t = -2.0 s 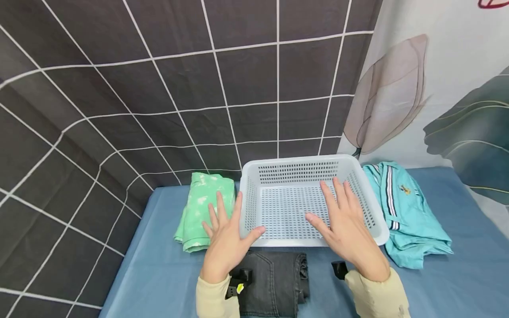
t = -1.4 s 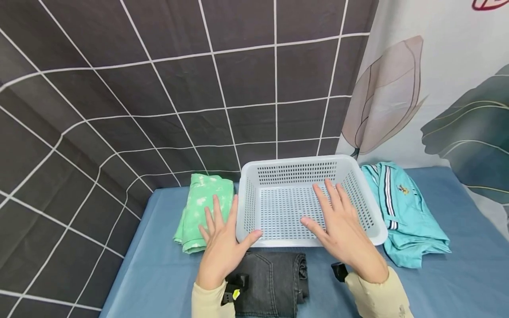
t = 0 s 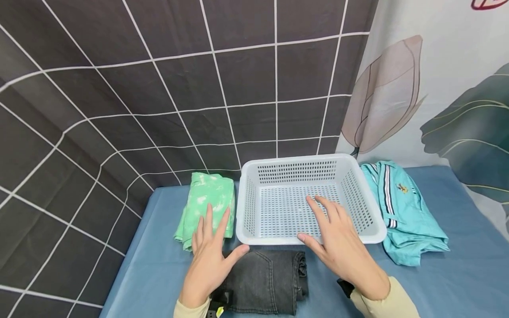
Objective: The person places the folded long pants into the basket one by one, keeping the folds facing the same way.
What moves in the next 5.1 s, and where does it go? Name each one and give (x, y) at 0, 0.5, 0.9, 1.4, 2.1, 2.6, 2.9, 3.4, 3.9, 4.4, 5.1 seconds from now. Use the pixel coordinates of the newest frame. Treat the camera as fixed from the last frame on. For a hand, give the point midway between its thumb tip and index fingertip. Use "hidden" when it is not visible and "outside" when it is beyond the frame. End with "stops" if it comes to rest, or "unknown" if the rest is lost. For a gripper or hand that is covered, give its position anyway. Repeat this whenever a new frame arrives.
left hand: (240, 227) (236, 233) (233, 239) (229, 244) (224, 250) (224, 254) (224, 257) (222, 259) (223, 263) stops
right hand: (306, 216) (308, 223) (308, 233) (307, 248) (303, 260) (302, 261) (302, 259) (301, 258) (297, 261) (295, 264) (292, 268)

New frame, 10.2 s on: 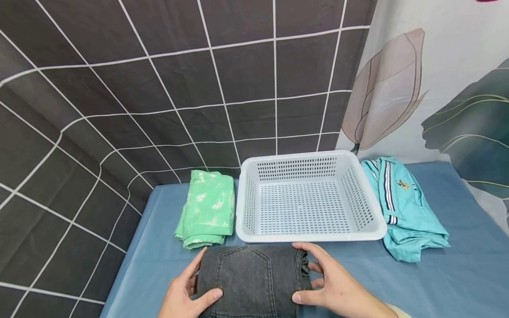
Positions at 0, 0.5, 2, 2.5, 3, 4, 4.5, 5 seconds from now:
folded dark gray jeans: (253, 284) (252, 283) (252, 276) (252, 274) (251, 269) (251, 257) (250, 251) (250, 245)
left hand: (216, 265) (215, 264) (214, 258) (214, 254) (213, 249) (213, 237) (213, 231) (214, 225)
right hand: (297, 264) (298, 266) (300, 260) (300, 258) (299, 256) (297, 248) (298, 244) (299, 240)

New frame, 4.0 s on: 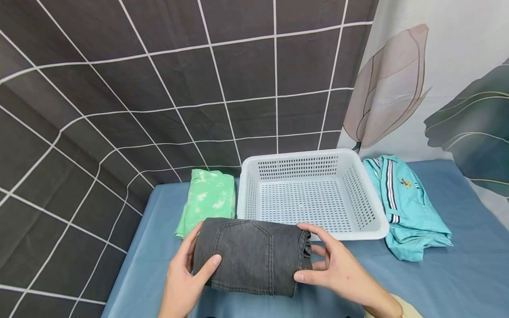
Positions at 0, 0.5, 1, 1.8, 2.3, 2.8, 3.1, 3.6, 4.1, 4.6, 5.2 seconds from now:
folded dark gray jeans: (251, 256) (251, 251) (250, 245) (251, 239) (251, 235) (252, 230) (252, 229) (253, 226) (252, 223) (250, 221) (250, 216)
left hand: (213, 236) (214, 230) (215, 225) (217, 218) (218, 213) (221, 209) (221, 206) (221, 203) (221, 197) (218, 194) (217, 187)
right hand: (299, 248) (299, 243) (300, 240) (300, 237) (297, 234) (298, 231) (298, 229) (299, 227) (301, 225) (301, 223) (305, 218)

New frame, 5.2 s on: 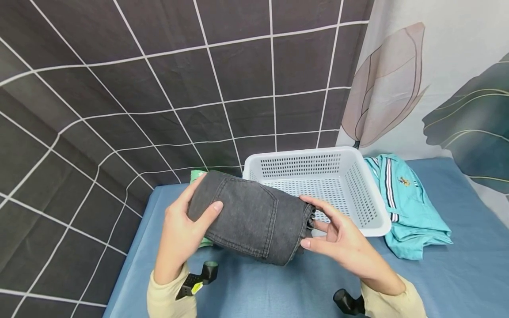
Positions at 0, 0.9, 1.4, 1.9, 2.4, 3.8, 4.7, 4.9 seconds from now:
folded dark gray jeans: (250, 217) (258, 203) (263, 197) (264, 194) (268, 191) (280, 182) stops
left hand: (216, 188) (228, 170) (235, 164) (238, 162) (242, 158) (256, 148) (260, 147) (261, 149)
right hand: (305, 219) (312, 210) (313, 208) (313, 210) (316, 209) (317, 201) (305, 207) (303, 208)

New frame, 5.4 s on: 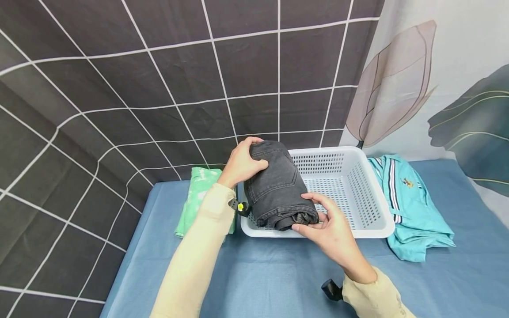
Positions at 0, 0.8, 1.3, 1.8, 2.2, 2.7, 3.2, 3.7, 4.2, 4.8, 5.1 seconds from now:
folded dark gray jeans: (276, 185) (274, 187) (274, 190) (275, 191) (277, 193) stops
left hand: (266, 151) (269, 154) (270, 158) (271, 161) (275, 165) (276, 168) (279, 179) (278, 192) (276, 199) (277, 204) (278, 205)
right hand: (301, 213) (294, 217) (290, 215) (291, 215) (292, 215) (290, 213) (290, 212) (295, 205) (292, 211) stops

